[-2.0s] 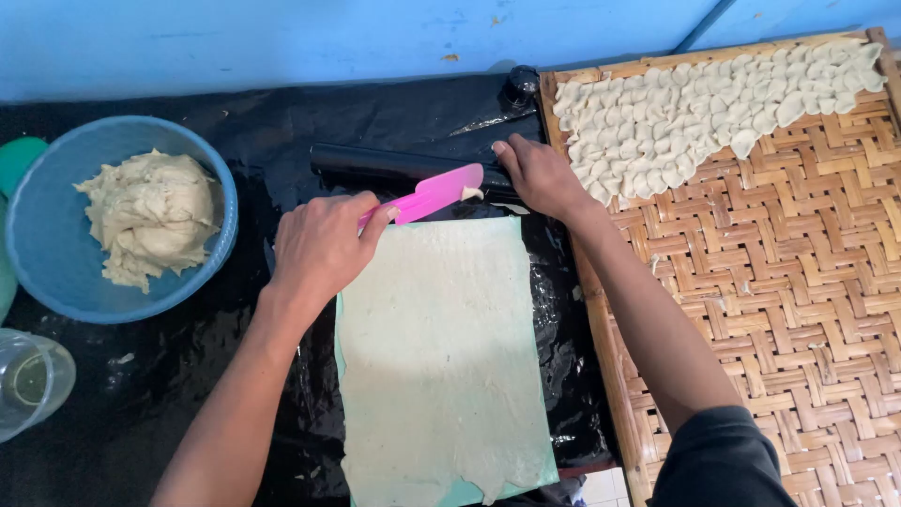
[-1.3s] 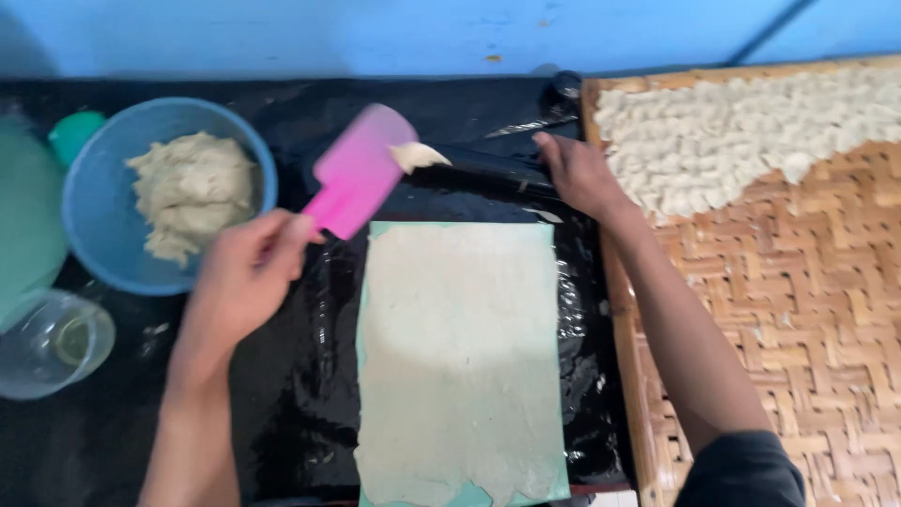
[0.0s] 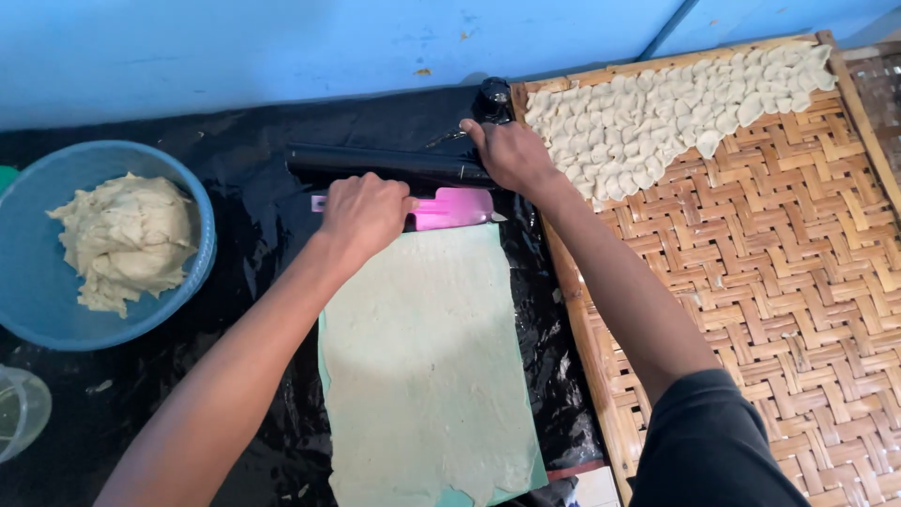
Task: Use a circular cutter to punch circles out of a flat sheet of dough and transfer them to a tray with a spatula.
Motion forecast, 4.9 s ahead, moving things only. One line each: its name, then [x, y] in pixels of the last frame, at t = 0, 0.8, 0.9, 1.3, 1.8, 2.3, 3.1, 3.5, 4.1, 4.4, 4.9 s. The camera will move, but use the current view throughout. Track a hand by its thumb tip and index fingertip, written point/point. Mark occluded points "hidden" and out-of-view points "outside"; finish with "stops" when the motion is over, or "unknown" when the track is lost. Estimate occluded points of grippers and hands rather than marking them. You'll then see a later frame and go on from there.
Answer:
pink spatula: [422, 207] [81, 250] outside [98, 296] [235, 330] [222, 323] stops
black rolling pin: [401, 166] [377, 157] [367, 157] [360, 180] [252, 162] [235, 147] stops
small black round cutter: [494, 96] [494, 96] [494, 96] [494, 96] [494, 96] [494, 96] [494, 227] [500, 201] [337, 252] stops
small dough scrap: [497, 217] [126, 156] hidden hidden hidden hidden hidden hidden hidden hidden hidden
left hand: [414, 202]/[394, 208] [52, 313]/[55, 300] outside [77, 426]/[60, 350] [255, 428]/[215, 358] [270, 326]/[252, 298] [307, 240]/[307, 241] [325, 242]/[324, 242] [318, 233]/[317, 232] stops
right hand: [467, 131]/[488, 145] [451, 111]/[466, 129] [447, 108]/[463, 123] [442, 201]/[467, 166] [356, 164]/[339, 122] [461, 103]/[464, 55] [490, 223]/[503, 229] [499, 198]/[506, 214] [335, 270]/[343, 234] [328, 275]/[345, 241] [330, 275]/[347, 246]

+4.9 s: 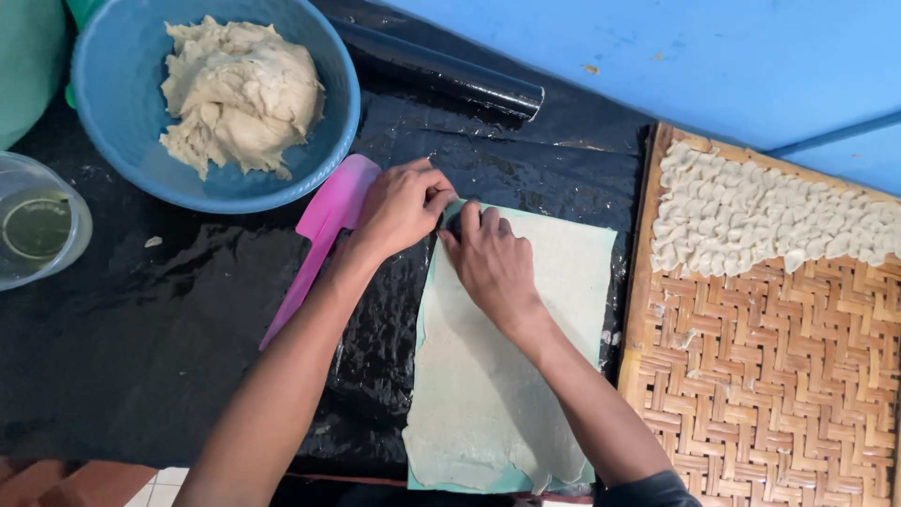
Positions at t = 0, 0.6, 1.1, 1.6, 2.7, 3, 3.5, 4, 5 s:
small black round cutter: [458, 223] [503, 234] [492, 227] [562, 238] [592, 258] [582, 252] [580, 248] [636, 268] [700, 267]
right hand: [438, 239]/[469, 220] [488, 244]/[519, 213] [470, 237]/[503, 217] [532, 239]/[570, 219] [558, 255]/[595, 238] [541, 252]/[576, 238] [542, 242]/[578, 239] [591, 259]/[629, 240] [670, 254]/[675, 258]

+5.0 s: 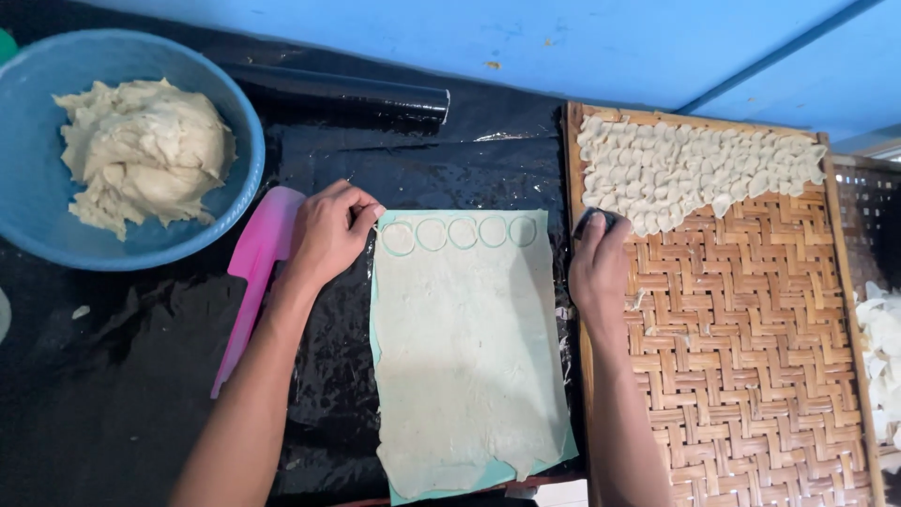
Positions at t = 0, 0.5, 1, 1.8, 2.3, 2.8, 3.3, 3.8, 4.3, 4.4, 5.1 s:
small black round cutter: [593, 223] [398, 270] [381, 270] [426, 268] [418, 268] [467, 260] [454, 262] [488, 257] [483, 261] [482, 267] [520, 261]
right hand: [588, 218]/[597, 221] [386, 287]/[407, 251] [371, 285]/[398, 256] [415, 286]/[437, 254] [405, 280]/[430, 257] [450, 273]/[477, 247] [437, 271]/[471, 259] [470, 266]/[498, 248] [469, 266]/[502, 259] [470, 269]/[501, 260] [504, 269]/[532, 250]

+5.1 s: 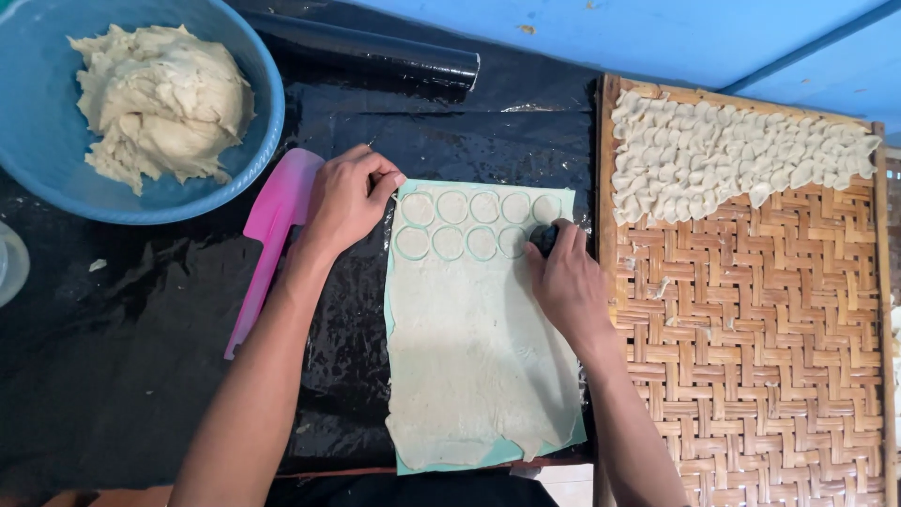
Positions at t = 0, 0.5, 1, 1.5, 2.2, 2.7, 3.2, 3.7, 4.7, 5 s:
small black round cutter: [545, 238] [537, 238] [572, 240] [569, 233] [404, 269] [403, 269] [445, 277] [438, 267] [481, 285] [474, 277]
right hand: [527, 245]/[559, 227] [522, 240]/[556, 234] [555, 247]/[588, 229] [556, 233]/[588, 233] [388, 287]/[418, 251] [389, 283]/[418, 258] [428, 290]/[457, 259] [423, 281]/[454, 260] [467, 297]/[495, 267] [459, 286]/[489, 269]

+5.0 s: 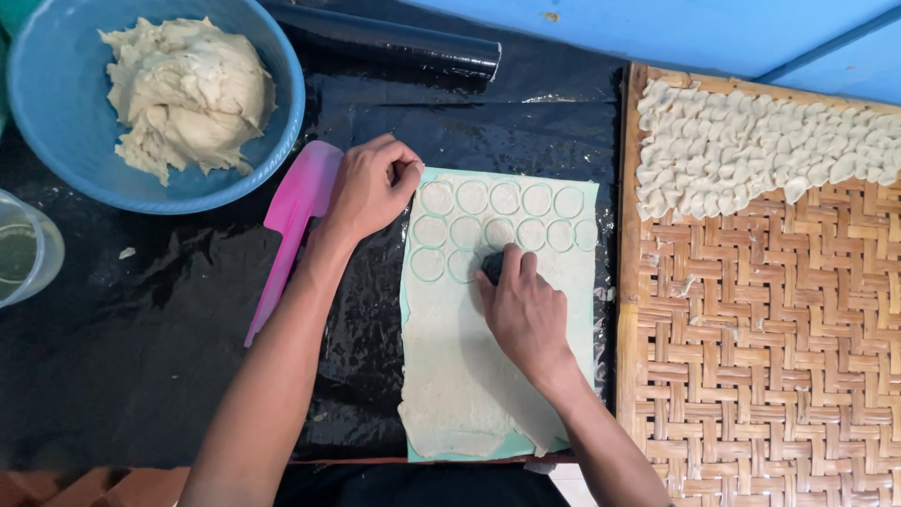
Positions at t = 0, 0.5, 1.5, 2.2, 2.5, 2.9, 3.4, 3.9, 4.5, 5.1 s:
small black round cutter: [494, 266] [491, 265] [523, 262] [535, 261] [563, 271] [543, 254] [534, 250] [531, 251] [589, 291] [608, 251]
left hand: [415, 166]/[413, 170] [417, 163]/[413, 168] [412, 163]/[407, 166] [409, 155]/[404, 158] [400, 141]/[398, 144] [401, 139]/[395, 140] [399, 138]/[395, 139] [401, 139]/[396, 142] stops
right hand: [478, 275]/[510, 258] [477, 273]/[510, 260] [506, 263]/[544, 261] [518, 265]/[547, 260] [542, 274]/[575, 266] [527, 259]/[560, 251] [515, 255]/[549, 253] [516, 257]/[548, 253] [569, 291]/[606, 281] [594, 243]/[618, 245]

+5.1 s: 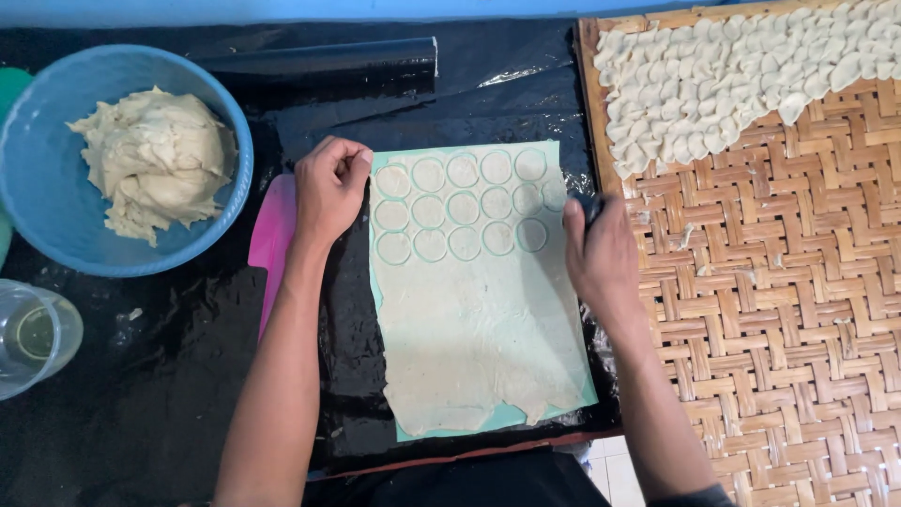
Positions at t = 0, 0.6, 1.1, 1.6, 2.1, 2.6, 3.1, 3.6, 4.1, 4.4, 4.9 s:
small black round cutter: [588, 210] [562, 146] [475, 187] [398, 248] [434, 239] [439, 250] [436, 251] [479, 254] [475, 250] [522, 250] [507, 250]
left hand: [365, 155]/[360, 159] [368, 149]/[367, 155] [380, 123]/[378, 128] [379, 125]/[377, 130] stops
right hand: [569, 206]/[599, 203] [567, 128]/[565, 149] [452, 199]/[483, 179] [381, 263]/[415, 236] [416, 252]/[449, 229] [421, 264]/[457, 248] [423, 267]/[454, 246] [463, 268]/[494, 241] [458, 260]/[496, 240] [502, 259]/[537, 236] [491, 259]/[529, 236]

